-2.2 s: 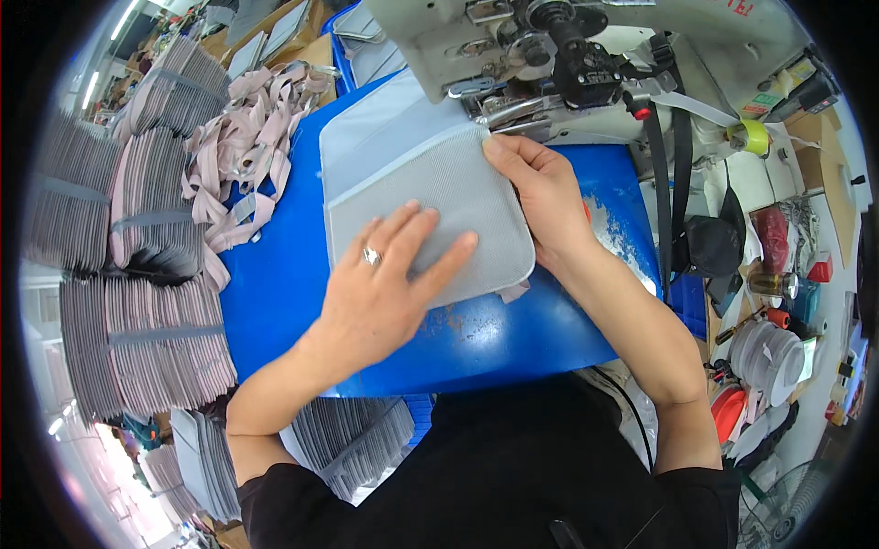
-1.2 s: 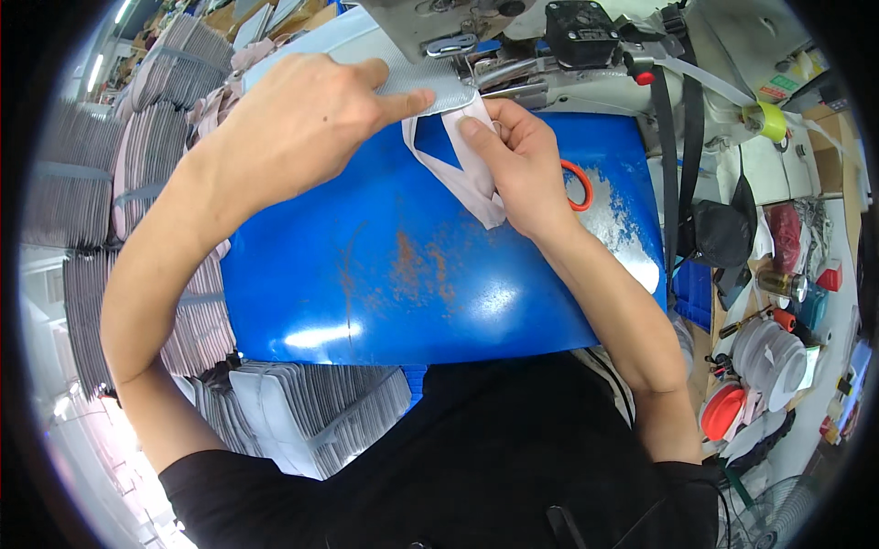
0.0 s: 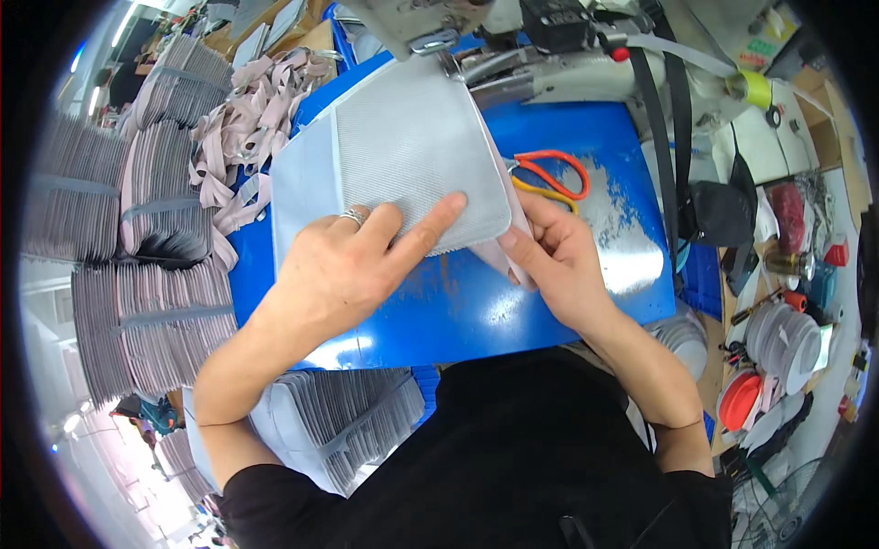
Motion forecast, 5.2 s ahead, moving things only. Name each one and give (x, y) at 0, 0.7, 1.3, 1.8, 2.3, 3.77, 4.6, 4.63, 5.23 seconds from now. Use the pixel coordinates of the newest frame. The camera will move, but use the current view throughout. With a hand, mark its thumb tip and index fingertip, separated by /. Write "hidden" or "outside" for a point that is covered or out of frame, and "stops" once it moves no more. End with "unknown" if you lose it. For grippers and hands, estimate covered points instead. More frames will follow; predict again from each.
gray fabric pouch panel with pink zipper: (385, 172) (365, 68) (453, 257) (441, 205) (396, 144) (410, 177) (382, 186) (371, 190) (381, 185)
metal swing-arm binding guide: (492, 65) (492, 65) (492, 65) (492, 65) (492, 65) (492, 65) (492, 65) (492, 65) (508, 73)
gray binding tape: (680, 52) (680, 52) (680, 52) (680, 52) (680, 52) (680, 52) (680, 52) (680, 52) (459, 93)
left hand: (393, 252)/(457, 198) (363, 116)/(420, 87) (478, 126)/(470, 96) (440, 310)/(503, 276) (389, 236)/(457, 182) (462, 267)/(463, 187) (442, 122)/(437, 111) stops
right hand: (501, 232)/(487, 188) (458, 120)/(448, 112) (463, 129)/(451, 121) (512, 229)/(491, 200) (487, 186)/(468, 157) (541, 215)/(522, 178) unknown

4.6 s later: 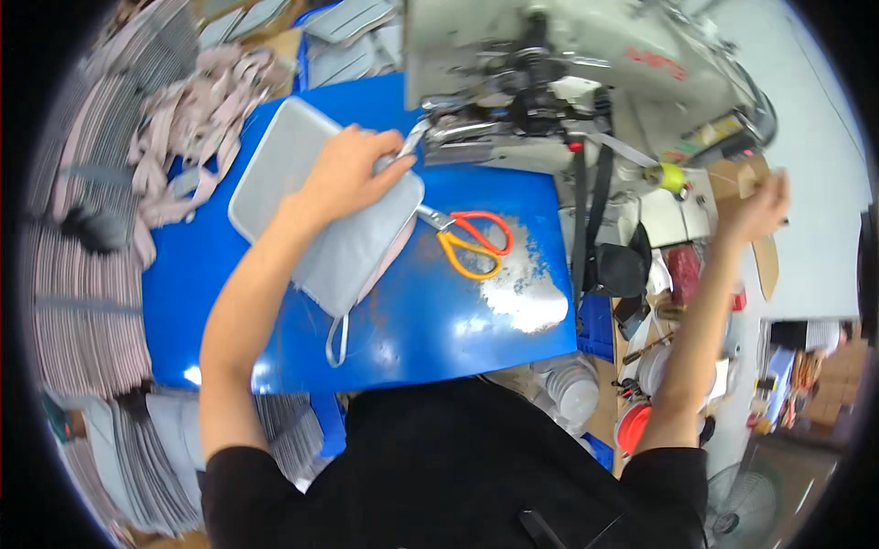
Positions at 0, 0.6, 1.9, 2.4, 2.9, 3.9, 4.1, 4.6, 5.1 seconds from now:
gray fabric pouch panel with pink zipper: (325, 209) (338, 206) (350, 200) stops
empty metal bobbin: hidden (460, 124) (460, 124) (469, 135) hidden hidden (685, 7) (672, 4) outside
bobbin wound with pale thread: hidden hidden hidden hidden outside (658, 144) (652, 162) (703, 231) hidden
metal swing-arm binding guide: (470, 130) (486, 138) hidden hidden (516, 138) stops
gray binding tape: (625, 150) (438, 143) (635, 140) stops
left hand: (411, 160)/(408, 149) (412, 157)/(416, 150) (466, 141)/(443, 113) (462, 154)/(430, 111) (532, 300)/(499, 191) (649, 105)/(651, 104) (643, 129)/(648, 131) (694, 214)/(696, 194) (561, 471)/(604, 490)
right hand: (773, 171)/(773, 162) (598, 102)/(595, 90) (489, 157)/(477, 120) (470, 153)/(474, 131) (722, 100)/(720, 56) (727, 39)/(718, 8) (701, 18)/outside (705, 50)/(703, 22) (791, 76)/(775, 69)

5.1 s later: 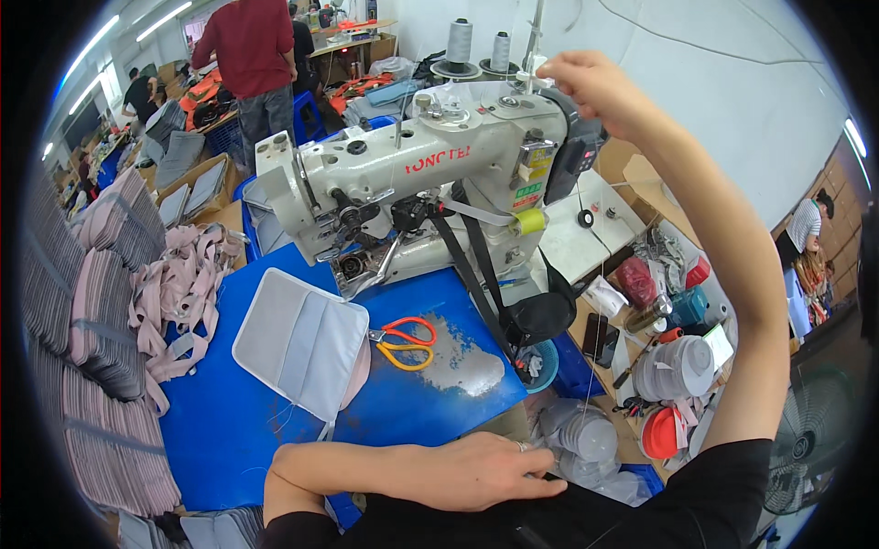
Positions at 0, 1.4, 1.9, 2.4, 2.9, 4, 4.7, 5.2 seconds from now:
red and yellow handled scissors: (397, 342) (397, 342) (397, 342) (397, 342) (397, 342) (410, 339) (500, 186) (439, 358)
bobbin wound with pale thread: hidden (482, 401) (478, 386) (476, 377) (421, 403) (292, 515) hidden hidden
left hand: (516, 480)/(565, 482) (489, 412)/(512, 389) (490, 400)/(512, 376) (485, 392)/(506, 367) (425, 416)/(443, 391) (307, 527)/(310, 501) unknown
right hand: (544, 76)/(534, 82) (459, 97)/(465, 92) (458, 95)/(468, 91) (452, 94)/(463, 94) (461, 101)/(437, 94) (431, 371)/(419, 324) (539, 176)/(465, 175) (441, 365)/(434, 333)

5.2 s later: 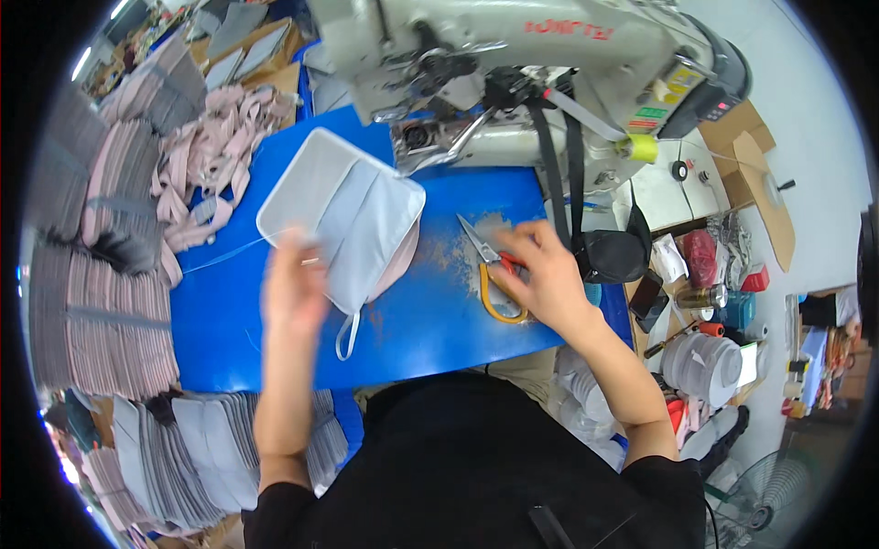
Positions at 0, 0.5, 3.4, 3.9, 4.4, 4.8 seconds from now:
left hand: (284, 236)/(292, 226) (408, 161)/(409, 159) (391, 168)/(389, 169) (401, 152)/(388, 131) (377, 226)/(402, 203) (403, 151)/(392, 138)
right hand: (496, 278)/(499, 239) (432, 160)/(432, 153) unknown

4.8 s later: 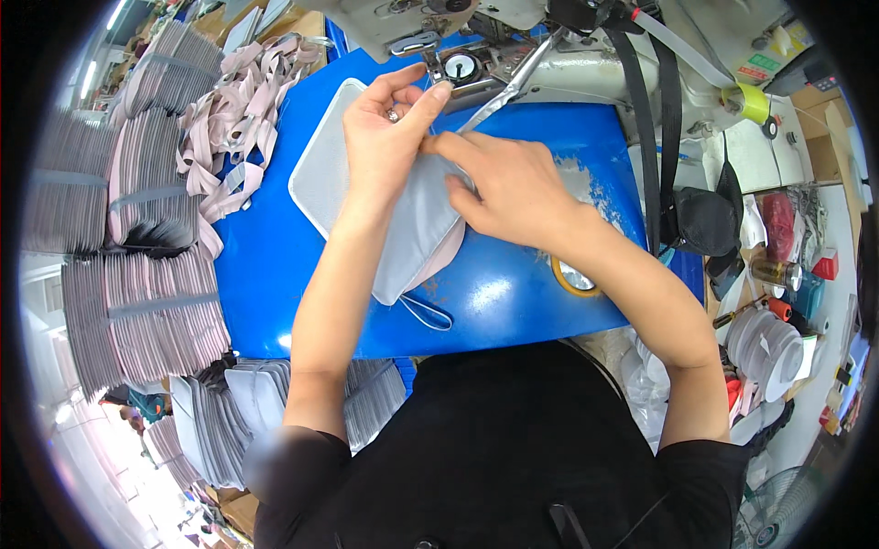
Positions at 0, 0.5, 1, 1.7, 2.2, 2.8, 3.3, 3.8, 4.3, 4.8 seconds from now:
gray fabric pouch panel with pink zipper: (382, 192) (382, 192) (382, 192) (382, 192) (370, 173) (339, 194) (342, 209) (346, 227) (331, 174) (360, 140)
metal swing-arm binding guide: (529, 66) (529, 66) (529, 66) (529, 66) (529, 66) (532, 63) (492, 66) (477, 66) stops
gray binding tape: (684, 51) (684, 51) (684, 51) (684, 51) (684, 51) (489, 114) (434, 98) (417, 106) (656, 58) (698, 113)
left hand: (442, 91)/(427, 74) (430, 113)/(427, 113) (404, 117)/(404, 107) (352, 139)/(326, 95) (454, 148)/(438, 125) (454, 149)/(455, 144) (428, 115)/(422, 96) (411, 135)/(396, 129) (414, 117)/(387, 111) (419, 66)/(427, 60)
right hand: (456, 180)/(435, 148) (480, 153)/(472, 88) (497, 138)/(480, 68) (500, 147)/(484, 73) (568, 89)/(558, 92) (530, 69)/(520, 107) (480, 76)/(465, 109) (610, 63)/(628, 34) (691, 75)/(704, 86) (731, 152)/(736, 170)

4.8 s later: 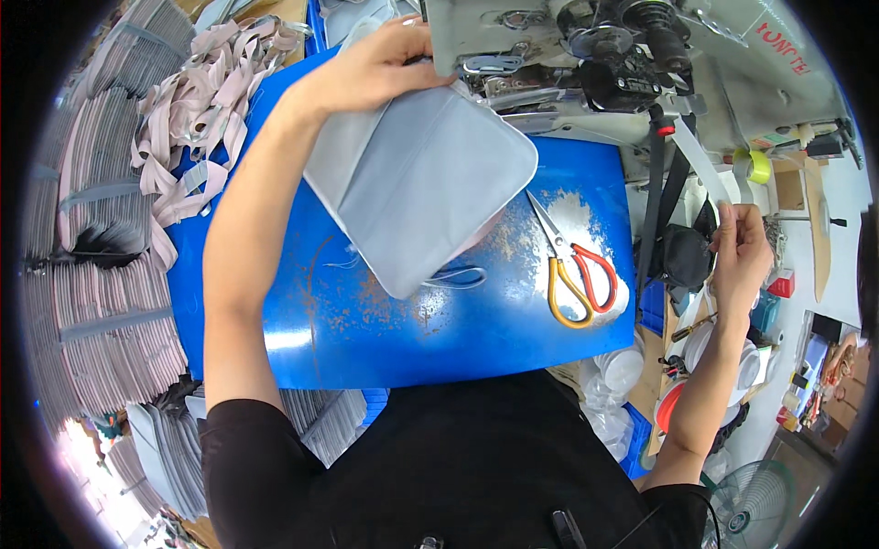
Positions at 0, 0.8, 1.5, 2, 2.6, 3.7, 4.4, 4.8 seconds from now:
gray fabric pouch panel with pink zipper: (409, 172) (448, 143) (443, 157) (449, 126) (408, 220) (450, 266) (420, 179) (415, 125)
gray binding tape: (700, 165) (721, 149) stops
left hand: (446, 76)/(451, 70) (400, 194)/(433, 126) (338, 165)/(443, 148) (360, 142)/(435, 109) (453, 189)/(465, 134) (445, 250)/(467, 220) (468, 224)/(497, 193) (450, 152)/(477, 110)
right hand: (725, 204)/(725, 219) (466, 182)/(499, 146) (487, 187)/(472, 157) (471, 150)/(459, 122) (471, 153)/(462, 123) (483, 193)/(502, 158) (480, 182)/(468, 163) (477, 118)/(475, 118)

